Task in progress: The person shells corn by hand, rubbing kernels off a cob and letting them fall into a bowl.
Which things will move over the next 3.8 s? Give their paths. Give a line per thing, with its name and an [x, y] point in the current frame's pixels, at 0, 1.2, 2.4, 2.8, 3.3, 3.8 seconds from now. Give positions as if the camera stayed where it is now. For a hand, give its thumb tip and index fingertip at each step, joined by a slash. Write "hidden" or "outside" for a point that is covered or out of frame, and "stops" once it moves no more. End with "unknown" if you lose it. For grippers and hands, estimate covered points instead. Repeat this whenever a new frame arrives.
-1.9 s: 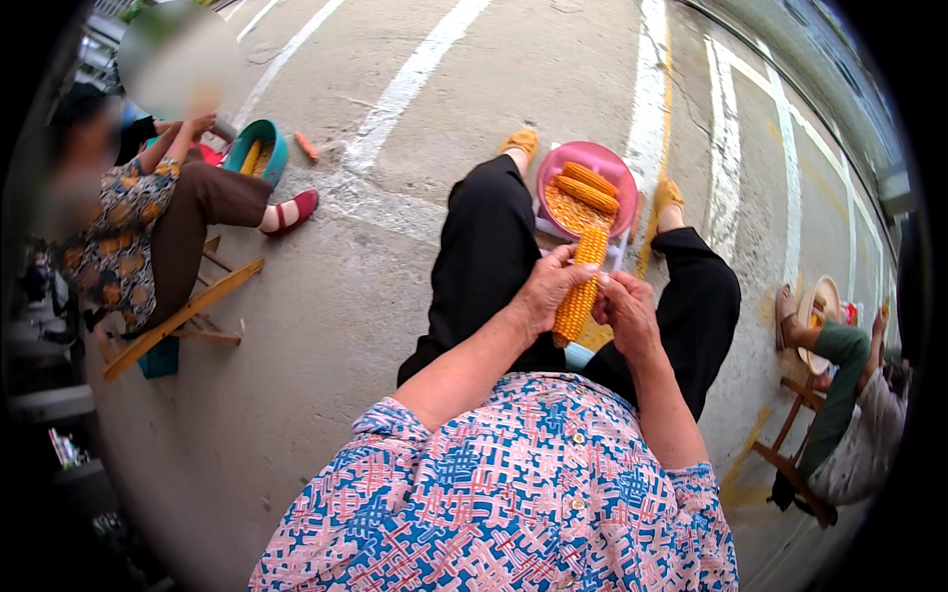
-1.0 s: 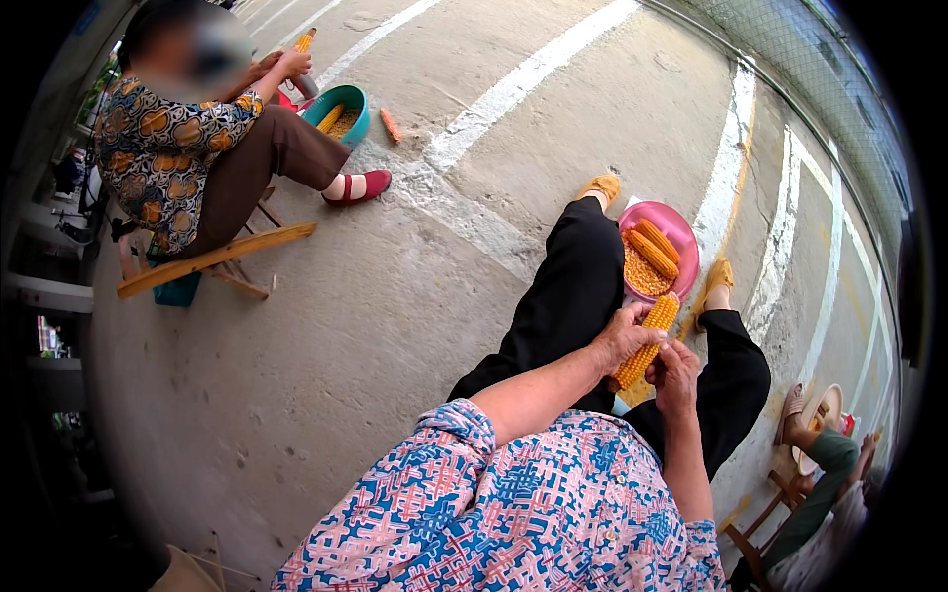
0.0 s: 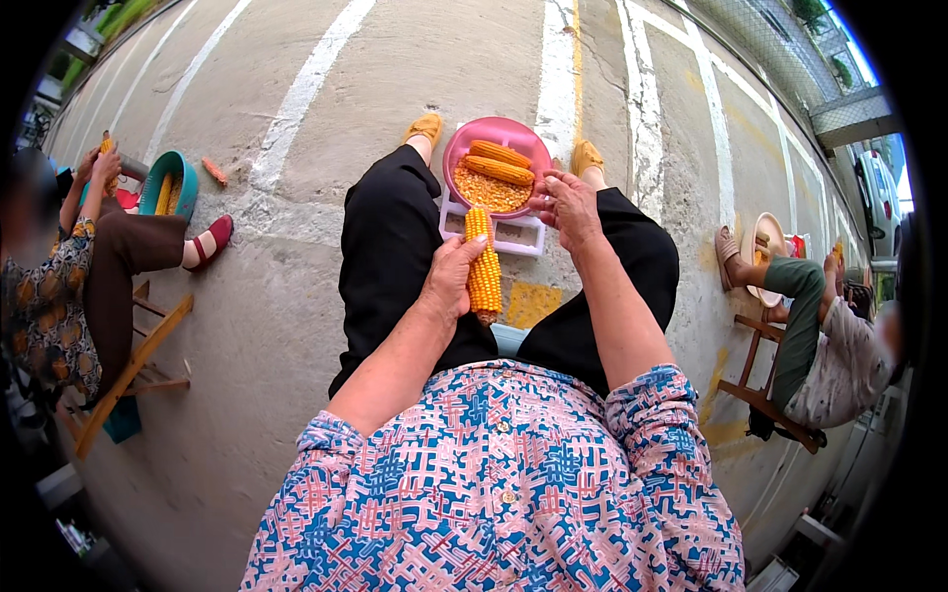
right hand: [548, 183]/[542, 178] [518, 253]/[509, 266] [524, 256]/[516, 262] [526, 264]/[522, 261] [503, 270]/[501, 270] [512, 268]/[509, 271]

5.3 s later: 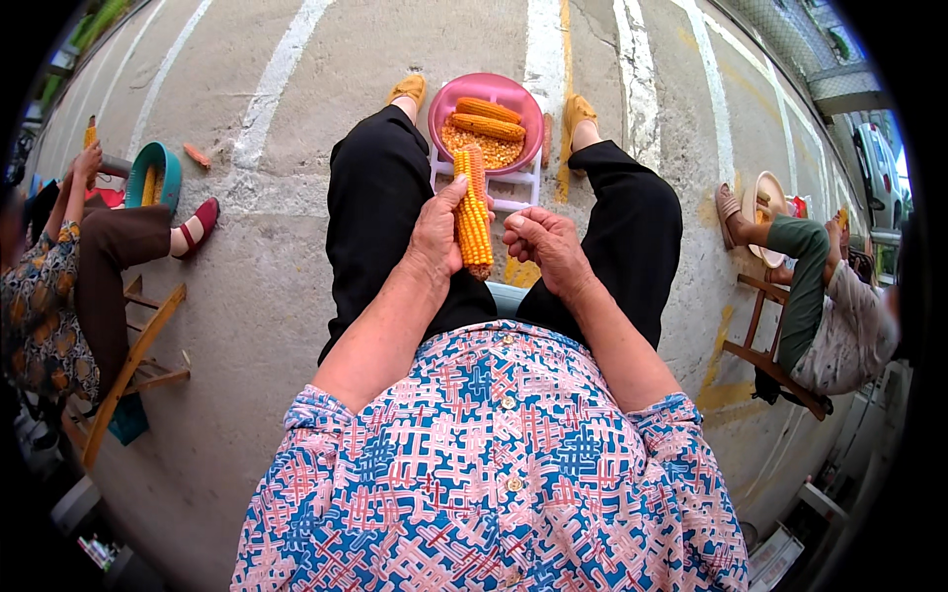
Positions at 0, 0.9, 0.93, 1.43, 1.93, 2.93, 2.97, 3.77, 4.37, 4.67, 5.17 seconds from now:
left hand: [458, 177]/[479, 184] [471, 183]/[489, 190] [471, 183]/[489, 190] [471, 183]/[489, 192] [475, 183]/[491, 192] [473, 186]/[487, 192] [473, 186]/[487, 193] [461, 184]/[477, 188] [464, 181]/[481, 186] [471, 182]/[484, 189] [484, 188]/[494, 188]
right hand: [516, 219]/[509, 227] [496, 225]/[495, 233] [496, 225]/[496, 233] [498, 226]/[495, 231] [503, 220]/[498, 225] [496, 231]/[496, 232] [496, 231]/[496, 232] [535, 125]/[534, 125] [531, 211]/[526, 217] [508, 224]/[503, 227] [499, 229]/[497, 233]

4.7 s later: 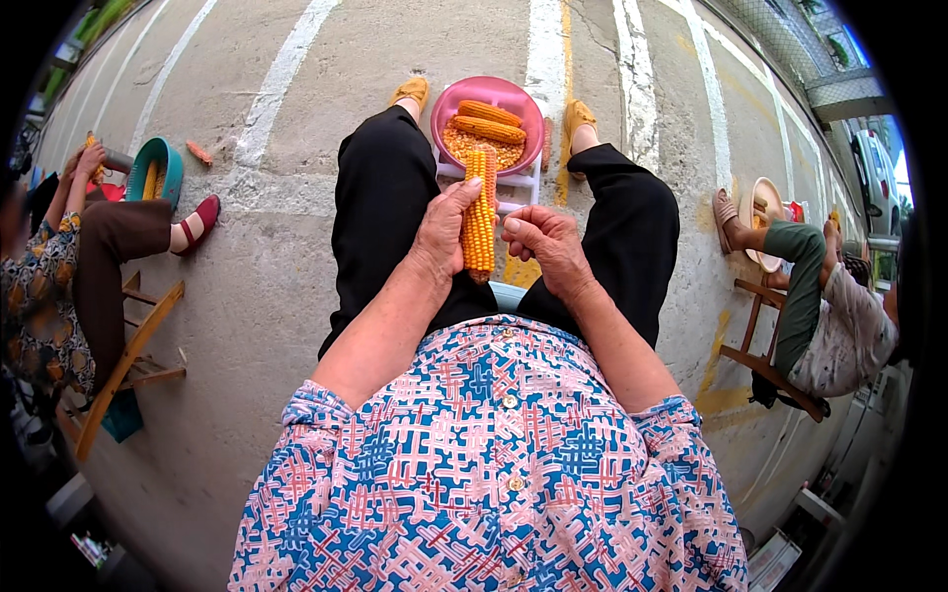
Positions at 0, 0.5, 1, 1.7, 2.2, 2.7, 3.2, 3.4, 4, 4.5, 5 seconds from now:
left hand: [475, 180]/[487, 187] [487, 186]/[496, 187] [483, 187]/[497, 191] [496, 191]/[500, 193] [501, 196]/[505, 194] [498, 196]/[506, 195] [490, 194]/[495, 195] [493, 195]/[498, 196] [484, 197]/[490, 199] stops
right hand: [510, 222]/[505, 225] [501, 226]/[499, 231] [506, 227]/[502, 226] [522, 225]/[514, 226] [510, 224]/[509, 231] [512, 225]/[507, 232] [513, 231]/[514, 226] [509, 225]/[510, 227] [500, 224]/[493, 231] [523, 221]/[518, 221] [558, 185]/[556, 182]

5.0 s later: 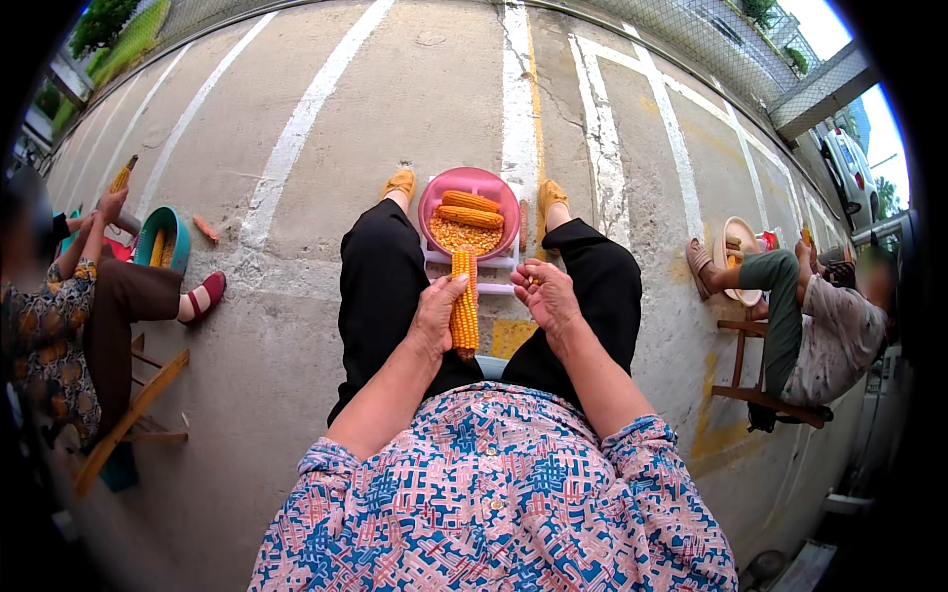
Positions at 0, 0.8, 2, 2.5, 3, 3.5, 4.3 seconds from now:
partly shelled yellow corn cob: [465, 302] [465, 293] [521, 287] [517, 292] [495, 300] [486, 306] [492, 313]
left hand: [463, 275]/[471, 277] [452, 270]/[466, 266] [468, 283]/[470, 287] [470, 284]/[470, 287] [493, 289]/[488, 272] [492, 293]/[493, 277] [503, 306]/[506, 286]
right hand: [530, 264]/[529, 262] [523, 276]/[512, 280] [542, 266]/[521, 260] [535, 269]/[512, 264] [505, 287]/[498, 275] [512, 278]/[501, 277] [515, 272]/[512, 280]

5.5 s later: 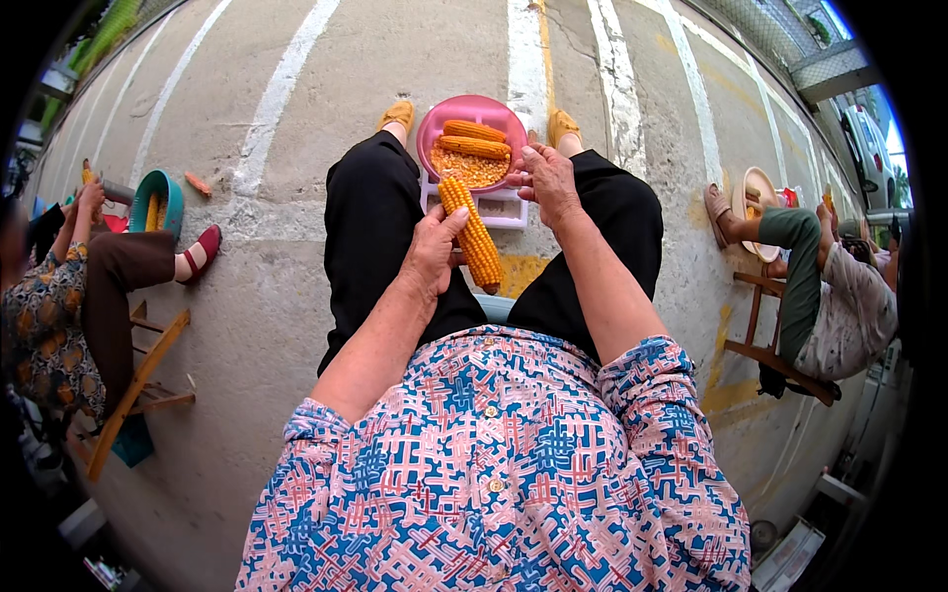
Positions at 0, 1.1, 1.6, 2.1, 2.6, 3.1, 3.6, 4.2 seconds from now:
partly shelled yellow corn cob: [470, 232] [487, 242] [488, 245] [484, 242] [476, 240] stops
left hand: [464, 208]/[467, 205] [494, 225]/[496, 210] [498, 228]/[500, 214] [489, 221]/[493, 210] [475, 214]/[480, 208] [472, 212]/[476, 209] [478, 199]/[485, 203] [477, 207]/[488, 203]
right hand: [526, 150]/[519, 152] [508, 191]/[504, 204] [509, 197]/[506, 207] [521, 193]/[513, 200] [508, 204]/[510, 204] [513, 198]/[505, 196] [512, 215]/[511, 220] [514, 209]/[509, 213]

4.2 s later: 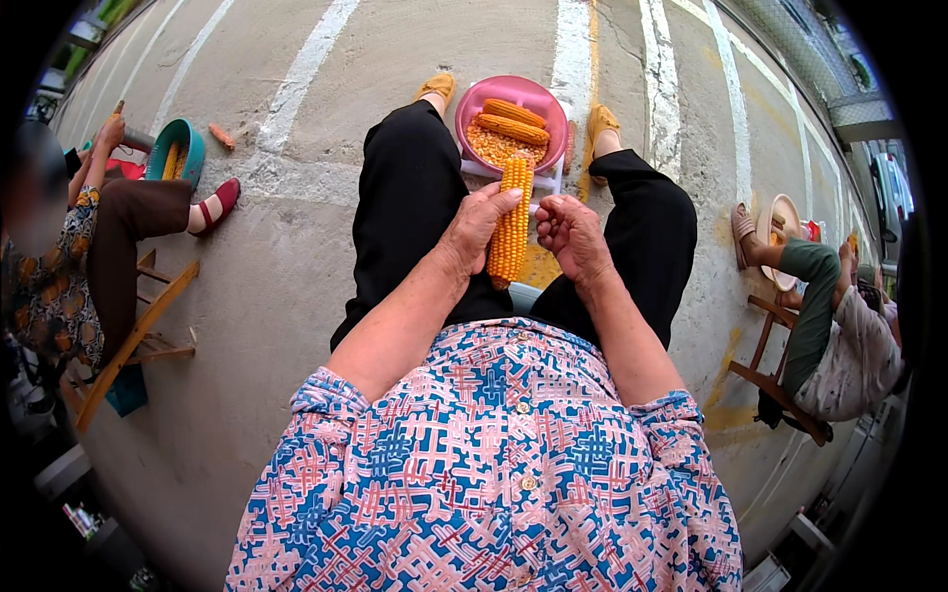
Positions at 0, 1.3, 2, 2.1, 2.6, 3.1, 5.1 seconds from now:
partly shelled yellow corn cob: [511, 221] [519, 227] [494, 206] stops
left hand: [518, 191]/[527, 188] [531, 204]/[539, 202] [478, 171]/[505, 182] stops
right hand: [553, 198]/[547, 201] [560, 195]/[553, 201] [545, 228]/[540, 234] [538, 235]/[533, 243] [509, 262]/[511, 252] [510, 260]/[511, 254] [551, 230]/[551, 227]

